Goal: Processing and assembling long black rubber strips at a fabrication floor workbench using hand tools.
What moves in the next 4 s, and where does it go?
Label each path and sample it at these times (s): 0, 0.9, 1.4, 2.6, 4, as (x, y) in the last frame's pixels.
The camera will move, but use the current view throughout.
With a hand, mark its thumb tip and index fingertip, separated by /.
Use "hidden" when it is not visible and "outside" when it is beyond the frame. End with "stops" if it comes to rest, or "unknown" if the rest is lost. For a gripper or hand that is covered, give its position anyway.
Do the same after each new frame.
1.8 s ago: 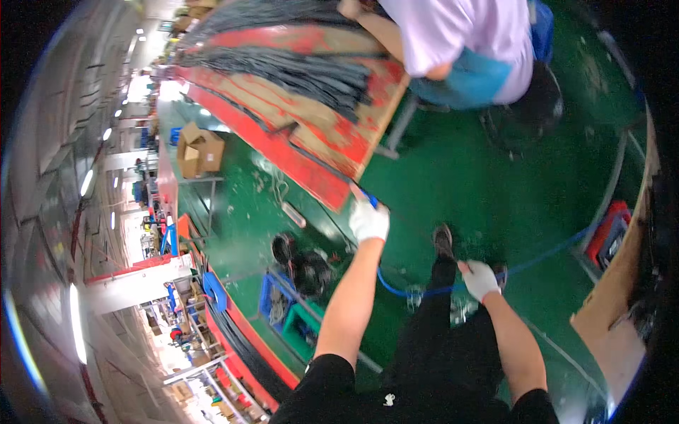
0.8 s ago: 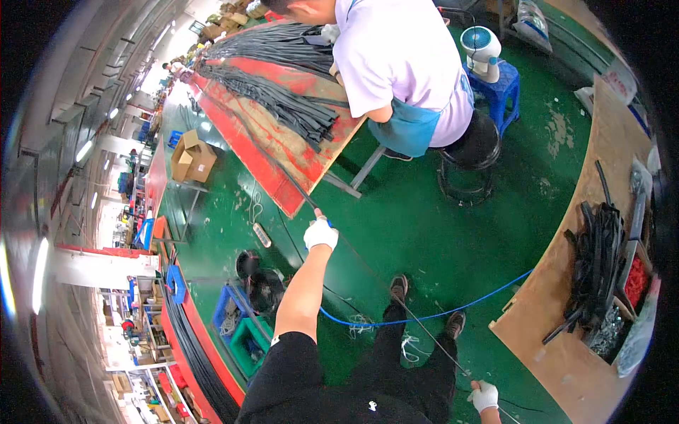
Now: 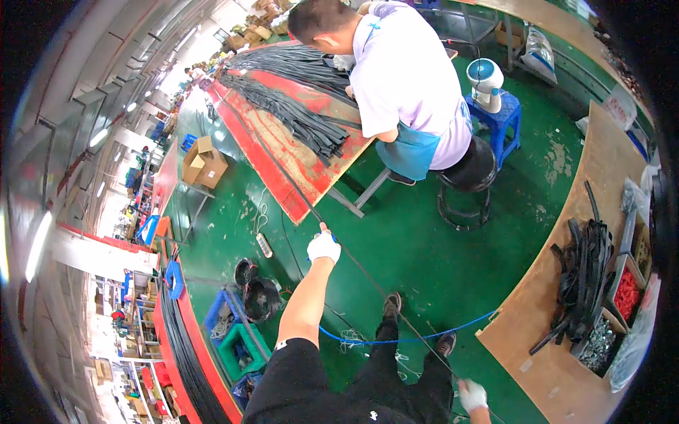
long black rubber strip: (274, 161) (277, 165) (282, 165) (287, 165) (253, 163)
blue air gun with hose: (333, 238) (334, 244) (335, 248) (347, 253) (340, 253)
thin metal pull wire: (403, 318) (408, 327) (412, 342) (413, 337) (398, 313)
left hand: (334, 244)/(320, 223) (335, 248)/(323, 229) (336, 251)/(326, 232) (348, 258)/(336, 236) (338, 257)/(331, 239)
right hand: (461, 382)/(462, 387) (469, 391)/(466, 398) (467, 400)/(466, 403) (465, 407)/(464, 410) (462, 417)/(462, 416)

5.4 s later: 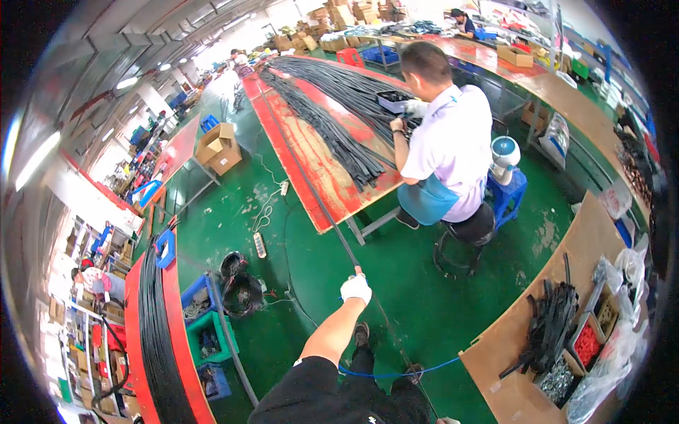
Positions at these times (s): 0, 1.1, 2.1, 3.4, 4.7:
long black rubber strip: (310, 185) (294, 162) (288, 144) (285, 134) (289, 141)
blue air gun with hose: (363, 280) (369, 264) (358, 246) (340, 224) (340, 222)
thin metal pull wire: (403, 355) (400, 288) (368, 242) hidden hidden
left hand: (362, 285)/(355, 267) (374, 269)/(370, 251) (360, 252)/(359, 231) (341, 229)/(341, 213) (341, 226)/(340, 210)
right hand: (437, 420)/(435, 421) (404, 293)/(406, 298) (362, 239)/(363, 243) (345, 221)/(348, 225) (343, 219)/(346, 222)

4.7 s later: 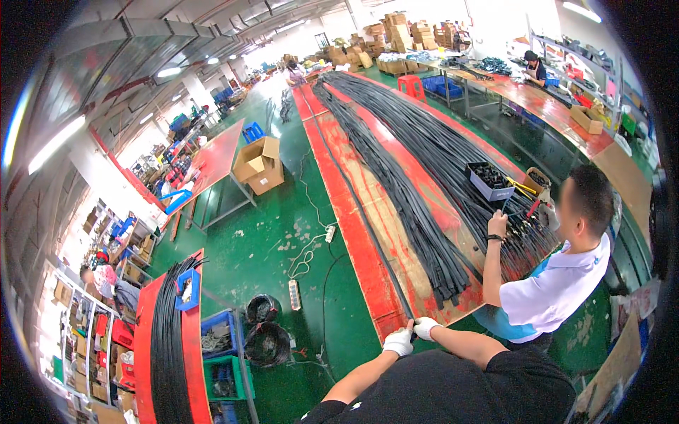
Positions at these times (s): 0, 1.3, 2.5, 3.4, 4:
long black rubber strip: (362, 214) (362, 205) (369, 202) (368, 224) (368, 229)
right hand: (411, 328)/(413, 328) (407, 328)/(407, 331) (412, 327)/(411, 326) (416, 345)/(419, 347) (415, 339)/(410, 345)

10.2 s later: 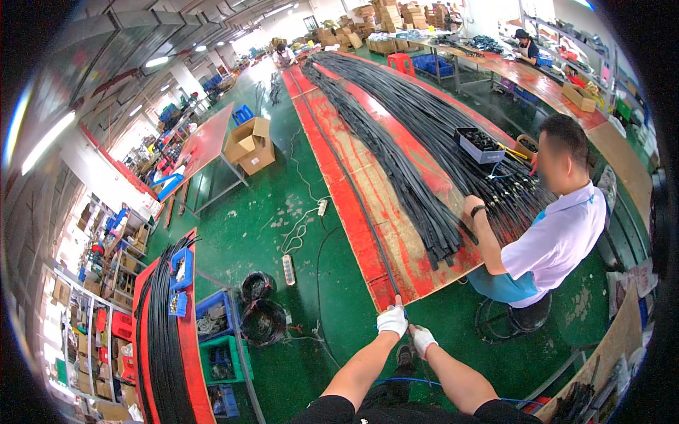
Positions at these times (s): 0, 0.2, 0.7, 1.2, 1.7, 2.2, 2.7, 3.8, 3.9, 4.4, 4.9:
long black rubber strip: (360, 199) (361, 198) (363, 200) (361, 189) (355, 186) (359, 184) (354, 187) (360, 195) (362, 190) (363, 203) (361, 197)
blue air gun with hose: (404, 314) (408, 314) (404, 312) (393, 292) (396, 285) (399, 283) (392, 287) (388, 288) (388, 284) (398, 290) (392, 289)
thin metal pull wire: (410, 323) (413, 324) (408, 317) (398, 297) (402, 290) (405, 292) (399, 295) (399, 302) (400, 306) (427, 359) (404, 309)
left hand: (401, 316)/(396, 296) (405, 315)/(399, 296) (406, 314)/(397, 295) (397, 297)/(384, 274) (397, 289)/(388, 268) (398, 288)/(392, 265) (392, 290)/(385, 270) (388, 287)/(383, 270) (387, 284)/(383, 269) (395, 293)/(391, 273) (392, 289)/(388, 271)
right hand: (409, 325)/(405, 330) (413, 324)/(410, 327) (408, 317)/(409, 317) (396, 295)/(392, 299) (401, 289)/(398, 296) (406, 293)/(404, 299) (400, 294)/(395, 302) (402, 305)/(397, 313) (405, 315)/(403, 326) outside (407, 311)/(403, 321)

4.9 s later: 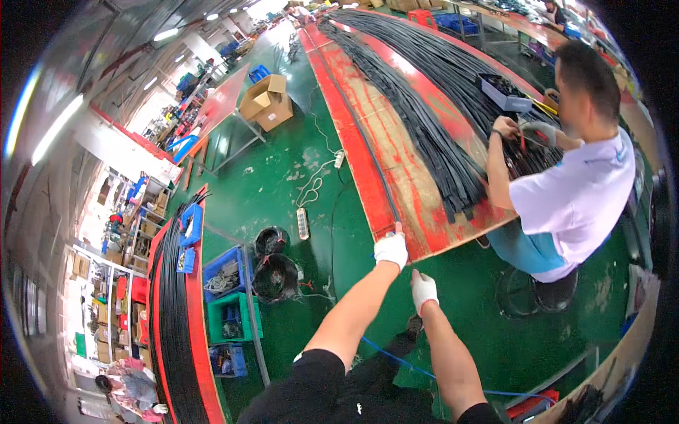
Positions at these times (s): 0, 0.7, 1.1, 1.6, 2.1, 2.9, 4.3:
long black rubber strip: (364, 138) (359, 153) (365, 152) (370, 157) (370, 167) (379, 165) (378, 178)
blue air gun with hose: (399, 243) (405, 260) (405, 251) (410, 269) (402, 264) (411, 273) (414, 291)
thin metal pull wire: (412, 266) (428, 298) (429, 302) (439, 337) (425, 312) (424, 288) (436, 360)
left hand: (399, 243)/(395, 222) (401, 259)/(400, 241) (400, 252)/(399, 231) (407, 269)/(406, 248) (402, 261)/(399, 243) (408, 271)/(408, 250) (409, 293)/(411, 269)
right hand: (415, 269)/(411, 280) (442, 326)/(436, 334) (441, 334)/(439, 344) (455, 392)/(452, 397) (437, 344)/(436, 354) (430, 296)/(424, 304) (448, 420)/(446, 423)

